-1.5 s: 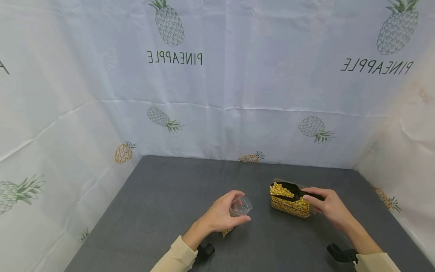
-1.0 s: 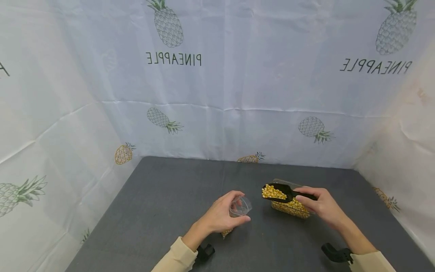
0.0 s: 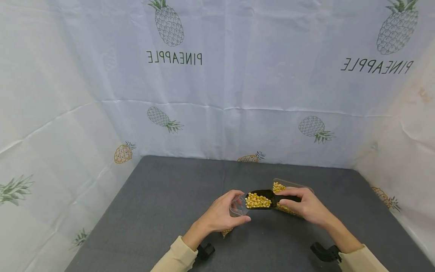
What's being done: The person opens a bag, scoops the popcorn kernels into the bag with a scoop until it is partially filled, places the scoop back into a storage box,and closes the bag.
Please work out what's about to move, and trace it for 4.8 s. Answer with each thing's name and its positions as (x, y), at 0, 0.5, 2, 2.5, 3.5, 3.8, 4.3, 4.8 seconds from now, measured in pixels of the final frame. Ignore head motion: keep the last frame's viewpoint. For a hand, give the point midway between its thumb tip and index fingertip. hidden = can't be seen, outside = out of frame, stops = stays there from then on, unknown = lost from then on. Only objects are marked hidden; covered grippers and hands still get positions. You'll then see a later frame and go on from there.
black plastic scoop: (268, 199) (262, 200) (257, 200) (261, 199) (286, 197) (296, 196) (309, 197) (317, 200)
right hand: (279, 200) (273, 200) (264, 202) (271, 199) (296, 198) (306, 198) (319, 199) (327, 201)

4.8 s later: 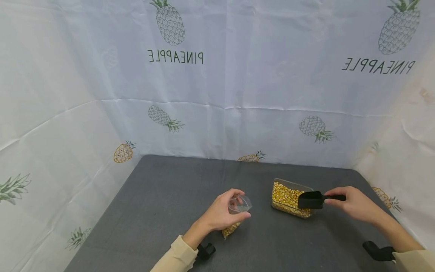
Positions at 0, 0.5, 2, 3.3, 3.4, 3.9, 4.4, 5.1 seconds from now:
black plastic scoop: (317, 199) (316, 201) (307, 202) (300, 201) (300, 201) (297, 200) stops
right hand: (327, 201) (325, 203) (315, 206) (307, 205) (306, 205) (303, 204) stops

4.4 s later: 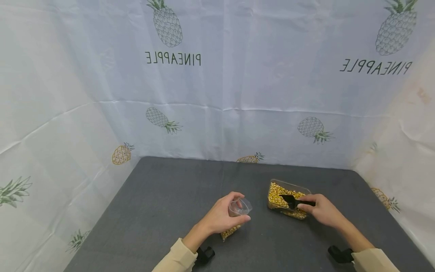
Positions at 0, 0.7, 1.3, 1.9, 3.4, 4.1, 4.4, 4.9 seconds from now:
black plastic scoop: (294, 202) (293, 201) (295, 200) (295, 197) (285, 194) (275, 196) (271, 197) (265, 198)
right hand: (299, 206) (298, 205) (301, 204) (305, 200) (298, 195) (285, 197) (281, 198) (275, 199)

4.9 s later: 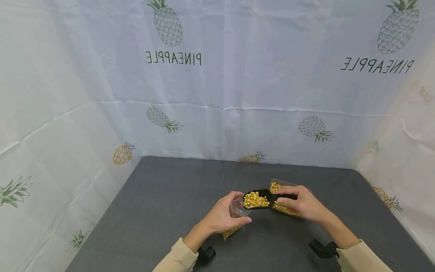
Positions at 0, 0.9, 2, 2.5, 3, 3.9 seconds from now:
black plastic scoop: (266, 198) (260, 200) (258, 199) (259, 199) (266, 200) (295, 195)
right hand: (276, 199) (270, 199) (267, 198) (267, 198) (276, 200) (306, 197)

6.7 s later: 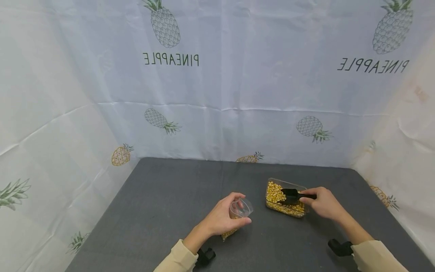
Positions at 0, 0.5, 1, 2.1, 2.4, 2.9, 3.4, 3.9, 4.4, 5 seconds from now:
black plastic scoop: (294, 196) (292, 196) (289, 196) (288, 194) (290, 194) (292, 193) (294, 193) (291, 194) (286, 196) (278, 198)
right hand: (302, 200) (300, 199) (295, 201) (297, 198) (300, 197) (304, 197) (305, 197) (303, 198) (298, 199) (289, 201)

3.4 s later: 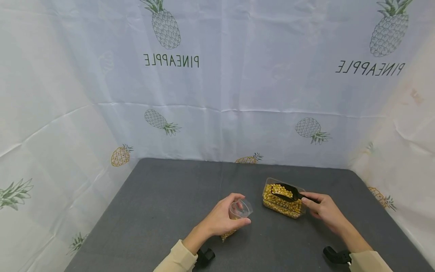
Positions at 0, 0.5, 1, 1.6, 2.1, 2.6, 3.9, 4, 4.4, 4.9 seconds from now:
black plastic scoop: (292, 193) (289, 194) (285, 196) (277, 198) (269, 200) (264, 203) (257, 202) stops
right hand: (303, 197) (301, 198) (296, 199) (288, 201) (281, 202) (275, 204) (267, 202) stops

